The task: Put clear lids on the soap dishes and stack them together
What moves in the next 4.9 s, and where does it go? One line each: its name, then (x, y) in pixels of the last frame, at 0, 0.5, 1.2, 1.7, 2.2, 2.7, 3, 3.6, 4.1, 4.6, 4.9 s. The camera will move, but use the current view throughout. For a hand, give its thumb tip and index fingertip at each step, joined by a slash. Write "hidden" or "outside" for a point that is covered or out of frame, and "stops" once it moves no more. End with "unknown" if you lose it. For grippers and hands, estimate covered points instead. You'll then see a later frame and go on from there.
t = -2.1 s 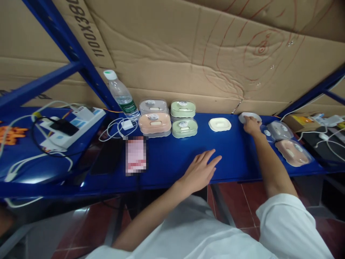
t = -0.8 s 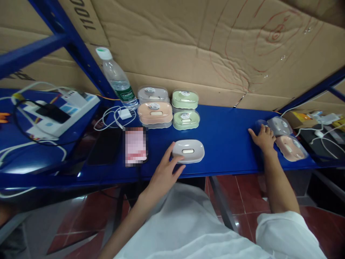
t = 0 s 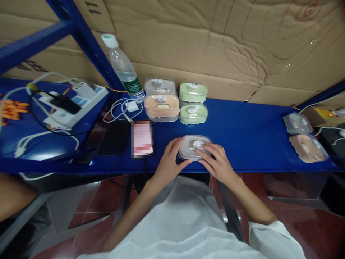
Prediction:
lilac soap dish insert: (194, 148) (195, 139) (192, 107) stops
clear oval lid: (195, 145) (196, 135) (193, 103) stops
peach soap dish insert: (307, 149) (307, 149) (307, 149) (277, 141) (228, 133) (218, 148) (216, 144) (218, 111) stops
cream soap dish base: hidden hidden hidden hidden hidden hidden (217, 158) (215, 142) (217, 133) stops
clear oval lid: (309, 147) (309, 147) (309, 147) (278, 138) (228, 130) (227, 124) (230, 105) stops
lilac soap dish insert: (296, 124) (296, 124) (296, 124) (296, 124) (296, 124) (296, 124) (296, 124) (296, 124) (269, 133) (248, 139) (247, 136)
clear oval lid: (299, 122) (299, 122) (299, 122) (299, 122) (299, 122) (299, 122) (299, 122) (299, 122) (271, 131) (254, 113) (254, 113)
left hand: (189, 159)/(185, 138) (183, 154)/(180, 133) (162, 128)/(156, 106) (195, 160)/(201, 145) (202, 160)/(212, 147) (210, 158)/(216, 150) (214, 156)/(216, 155) (216, 166)/(218, 151) (220, 160)/(222, 142) (211, 158)/(211, 143) (211, 158)/(210, 144)
right hand: (200, 162)/(197, 150) (207, 150)/(203, 139) (225, 119)/(230, 101) (268, 150)/(281, 143) (236, 141)/(234, 132) (234, 136)/(232, 130) (216, 162)/(212, 148) (256, 119)/(259, 114) (272, 130)/(276, 128) (242, 136)/(245, 132) (244, 139)/(241, 136)

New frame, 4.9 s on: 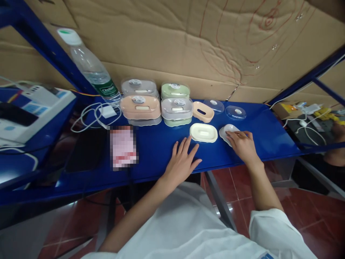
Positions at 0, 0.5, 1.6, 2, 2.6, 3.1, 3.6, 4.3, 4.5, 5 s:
peach soap dish insert: (203, 112) (203, 112) (179, 151) (178, 154) (178, 154) (184, 145) (183, 144) (182, 145) (178, 144) (136, 81)
cream soap dish base: (203, 132) (203, 132) (181, 164) (180, 165) (181, 165) hidden hidden hidden hidden hidden
clear oval lid: (214, 106) (214, 106) (214, 106) (214, 106) (206, 112) (203, 121) (184, 139) (182, 142) (178, 141) (135, 74)
lilac soap dish insert: (230, 134) (227, 126) (232, 121) stops
left hand: (200, 159)/(198, 145) (199, 159)/(197, 145) (174, 167)/(177, 152) (173, 168)/(175, 153) (171, 166)/(174, 152) (179, 158)/(172, 136) (181, 157)/(170, 133) (178, 158)/(177, 137) (173, 157)/(174, 137) (138, 94)/(127, 67)
right hand: (228, 136)/(226, 133) (230, 123)/(227, 120) (193, 165)/(184, 158) (188, 170)/(181, 163) (200, 118)/(201, 106) (205, 132)/(202, 115) (192, 153)/(181, 131) (189, 157)/(176, 133) (186, 155)/(174, 130) (198, 121)/(196, 104)

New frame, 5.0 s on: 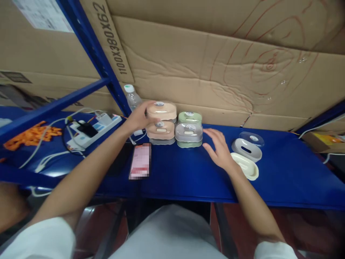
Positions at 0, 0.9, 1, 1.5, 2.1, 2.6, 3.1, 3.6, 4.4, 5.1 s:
lilac soap dish insert: (247, 150) (247, 150) (247, 150) (247, 150) (241, 151) (192, 169) (192, 169) (193, 167) (192, 170) (190, 171)
cream soap dish base: (245, 166) (245, 166) (245, 166) (223, 170) (196, 172) (190, 184) (195, 181) (196, 179) (195, 181) hidden
clear oval lid: (252, 139) (252, 139) (252, 139) (252, 139) (252, 139) (252, 139) (252, 139) (239, 148) (235, 152) (191, 168)
left hand: (161, 121)/(157, 103) (157, 128)/(154, 111) (159, 140)/(159, 122) (195, 201)/(202, 187) (191, 186)/(195, 171) (190, 185)/(193, 168) (188, 185)/(193, 173) (188, 185)/(194, 175) (189, 185)/(193, 177) (188, 184)/(184, 160)
right hand: (205, 145)/(203, 131) (203, 146)/(201, 144) (211, 149)/(209, 144) (223, 181)/(220, 169) (240, 158)/(237, 152) (199, 183)/(189, 176) (221, 159)/(218, 146) (235, 156)/(234, 146) (229, 162)/(235, 147) (195, 185)/(190, 169)

